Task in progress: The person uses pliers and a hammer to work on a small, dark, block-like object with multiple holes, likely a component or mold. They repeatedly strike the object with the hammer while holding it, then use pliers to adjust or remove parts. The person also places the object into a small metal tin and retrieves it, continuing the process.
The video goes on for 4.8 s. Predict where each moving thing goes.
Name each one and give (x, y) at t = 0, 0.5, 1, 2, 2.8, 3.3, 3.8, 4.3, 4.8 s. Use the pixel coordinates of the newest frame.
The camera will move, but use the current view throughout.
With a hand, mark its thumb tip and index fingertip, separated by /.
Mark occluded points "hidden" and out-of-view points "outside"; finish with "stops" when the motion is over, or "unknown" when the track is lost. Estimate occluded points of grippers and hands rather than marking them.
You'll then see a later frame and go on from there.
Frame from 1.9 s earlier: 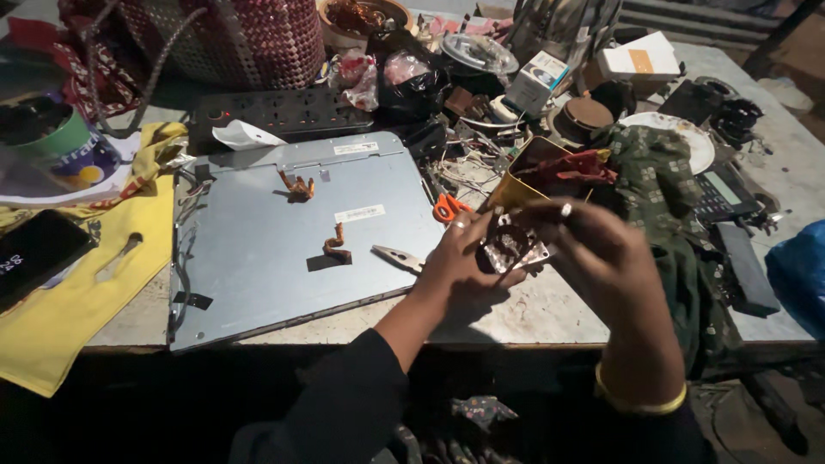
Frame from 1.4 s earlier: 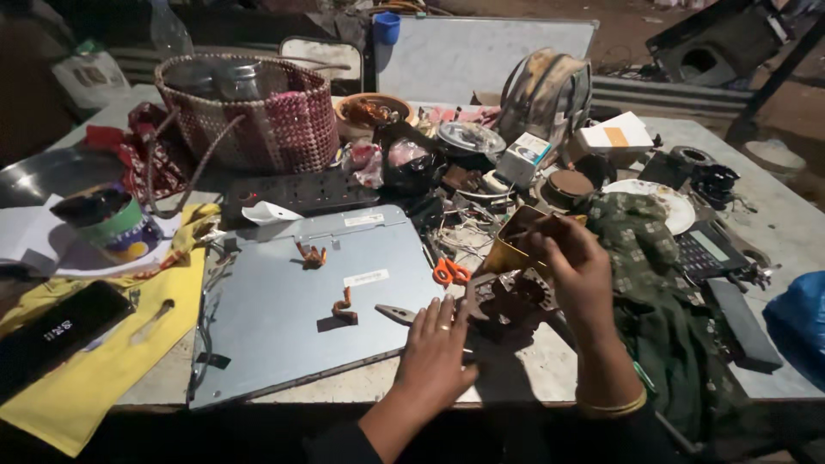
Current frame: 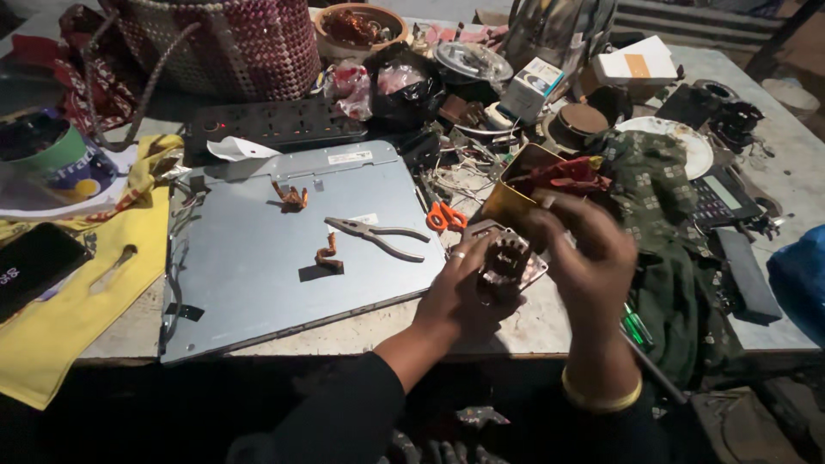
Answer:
square metal motor stator with holes: (505, 262) (509, 261) (504, 258) (506, 256) (474, 237) (515, 276) (512, 288) (510, 295) (507, 281)
thick dark metal punch: hidden hidden (487, 238) (483, 231) (431, 209) (500, 250) (490, 256) (491, 270) (509, 236)
left hand: (519, 300)/(492, 231) (520, 288)/(507, 232) (529, 293)/(511, 233) (519, 292)/(502, 237) (489, 263)/(459, 215) (523, 316)/(502, 249) (519, 326)/(505, 263) (513, 335)/(495, 256) (492, 300)/(490, 255)
right hand: (543, 216)/(547, 194) (547, 218)/(551, 206) (560, 207)/(552, 187) (670, 183)/(659, 164) (488, 291)/(495, 267) (570, 324)/(564, 291) (545, 333)/(553, 294) (531, 336)/(546, 294) (529, 335)/(541, 303)

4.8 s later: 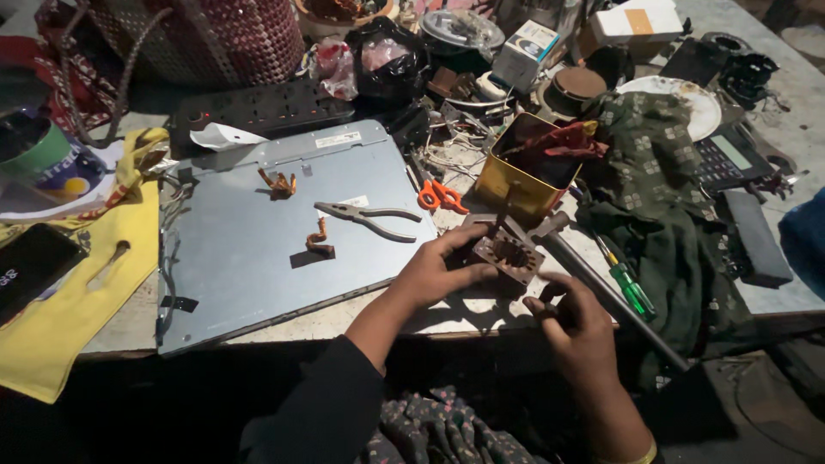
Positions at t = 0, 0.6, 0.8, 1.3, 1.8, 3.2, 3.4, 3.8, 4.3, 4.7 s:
square metal motor stator with holes: (507, 256) (520, 249) (519, 253) (515, 252) (508, 239) (500, 241) stops
claw hammer: (593, 280) (593, 280) (593, 280) (593, 280) (593, 280) (593, 280) (593, 280) (606, 292) outside outside
thick dark metal punch: (507, 210) (494, 224) (502, 237) (497, 236) (488, 221) hidden (481, 226) (481, 226) hidden hidden
thin metal rod: hidden hidden hidden hidden (640, 186) (504, 191) (500, 204) (500, 198) stops
left hand: (491, 276)/(488, 231) (493, 275)/(481, 223) (499, 286)/(493, 231) (523, 309)/(488, 224) (510, 285)/(480, 198) (520, 158)/(516, 128) (513, 156)/(511, 140) (512, 152)/(504, 138) (524, 151)/(517, 136) (521, 158)/(516, 145)
right hand: (530, 309)/(542, 276) (545, 279)/(554, 240) (551, 273)/(556, 235) (569, 279)/(572, 232) (684, 198)/(718, 186) (521, 215)/(552, 128) (588, 275)/(591, 238) (599, 269)/(595, 227) (760, 131)/(784, 28) (744, 61)/(718, 47)

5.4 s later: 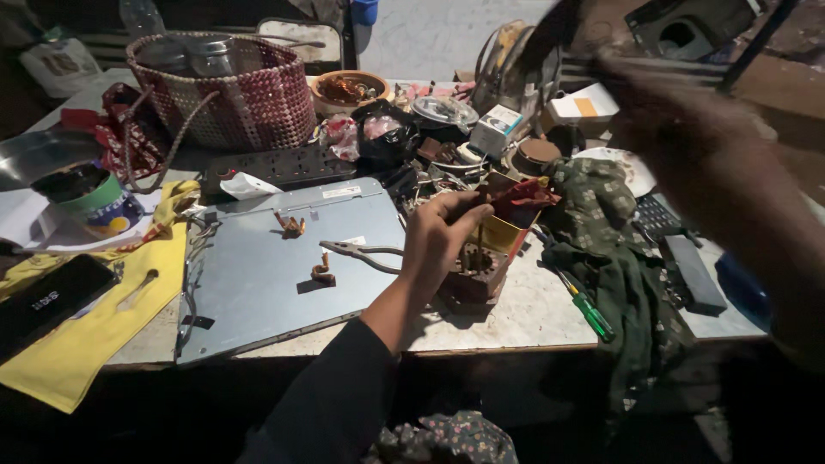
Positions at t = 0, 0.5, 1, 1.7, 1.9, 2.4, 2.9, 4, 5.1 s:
square metal motor stator with holes: (474, 271) (474, 271) (474, 271) (478, 271) (487, 274) (490, 286) (491, 287) (476, 284) (513, 315)
claw hammer: (593, 71) (601, 183) (547, 294) (539, 297) stops
thick dark metal punch: hidden hidden hidden (532, 275) (534, 298) (501, 305) (502, 313) hidden (494, 326)
thin metal rod: (480, 240) (478, 239) (483, 249) hidden hidden hidden (561, 310) (533, 319) (533, 319)
left hand: (488, 211)/(484, 199) (484, 212)/(480, 200) (487, 231)/(485, 218) (483, 322)/(451, 233) (486, 307)/(466, 238) (494, 319)/(477, 256) (499, 324)/(480, 259) (490, 316)/(447, 247) (507, 371)/(497, 279)
right hand: (596, 151)/(572, 102) (630, 240)/(613, 211) (553, 320)/(537, 281) (510, 287)/(503, 276) (518, 307)/(509, 292) (538, 334)/(532, 307) (603, 312)/(629, 317) (591, 310)/(600, 299) (624, 311)/(632, 307)

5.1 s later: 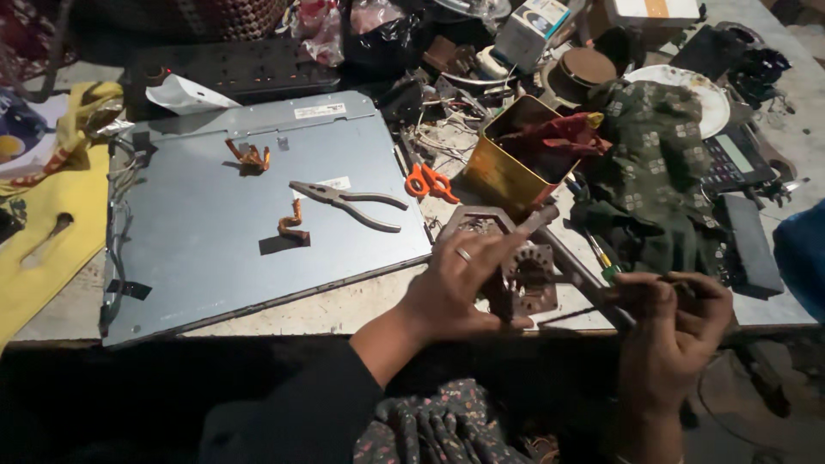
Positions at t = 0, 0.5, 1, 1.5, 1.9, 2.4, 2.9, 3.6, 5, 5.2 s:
square metal motor stator with holes: (528, 277) (535, 280) (520, 258) (458, 207) (441, 213) (481, 277) (478, 304) (472, 301) (463, 273) (466, 281)
thick dark metal punch: (508, 296) (561, 276) (507, 218) (409, 179) (430, 195) (457, 217) (470, 271) (459, 260) (571, 242) (572, 229)
left hand: (512, 334)/(516, 234) (528, 339)/(520, 234) (517, 297)/(482, 197) (414, 195)/(447, 196) (395, 191)/(443, 190) (470, 282)/(476, 250) (468, 339)/(464, 269) (459, 337)/(449, 255) (458, 307)/(436, 238) (464, 302)/(426, 223)
right hand: (666, 284)/(675, 279) (559, 310)/(568, 271) (540, 304)/(556, 258) (518, 277)/(527, 248) (494, 285)/(530, 225) (528, 279)/(545, 240) (513, 314)/(510, 277) (743, 303)/(731, 295) (591, 251)/(600, 239) (582, 236)/(590, 221)

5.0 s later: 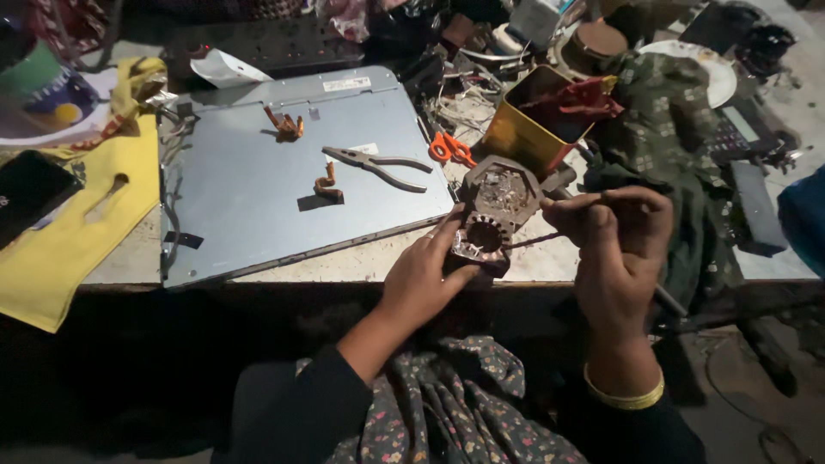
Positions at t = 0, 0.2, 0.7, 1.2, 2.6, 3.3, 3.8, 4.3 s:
square metal motor stator with holes: (481, 241) (494, 254) stops
claw hammer: (570, 209) (570, 209) (570, 209) (597, 231) (681, 201) (702, 216) outside (693, 184)
thick dark metal punch: (586, 201) (587, 188) (542, 179) (518, 172) (523, 169) (530, 175) (534, 173) (544, 187)
left hand: (475, 274)/(454, 210) (482, 266)/(447, 191) (560, 198)/(559, 147) (533, 186)/(542, 154) (536, 190)/(539, 167) (541, 202)/(538, 181) (540, 201)/(535, 180) (560, 211)/(556, 194)
right hand: (605, 208)/(613, 197) (596, 194)/(604, 180) (510, 221)/(514, 195) (592, 248)/(597, 220) (657, 229)/(658, 198) (655, 245)/(664, 207) (746, 207)/(788, 120) (670, 226)/(661, 159)

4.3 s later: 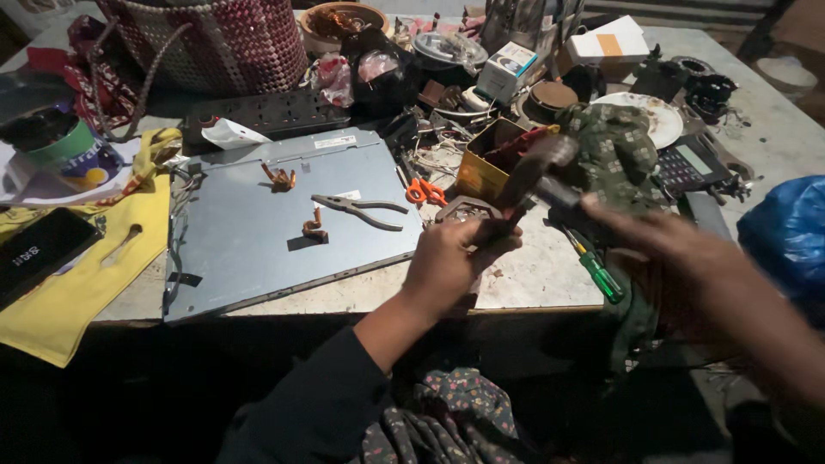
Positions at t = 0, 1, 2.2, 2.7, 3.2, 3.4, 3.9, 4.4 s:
claw hammer: (586, 213) (530, 323) (702, 168) (596, 204) (609, 180) (615, 169) (608, 161) hidden
thick dark metal punch: (505, 224) (490, 227) (495, 223) (492, 225) (486, 217) (488, 214) (475, 218) (473, 213)
left hand: (520, 245)/(518, 230) (499, 231)/(495, 214) (500, 240)/(500, 226) (499, 239)/(503, 226) (490, 235)/(488, 215) (490, 236)/(487, 216) (483, 232)/(484, 220) (475, 235)/(474, 221)
right hand: (621, 255)/(605, 196) (545, 363)/(533, 314) (674, 303)/(696, 202) (651, 296)/(632, 203) (703, 281)/(715, 162) (660, 291)/(628, 184) (670, 281)/(630, 161) (678, 270)/(654, 144)

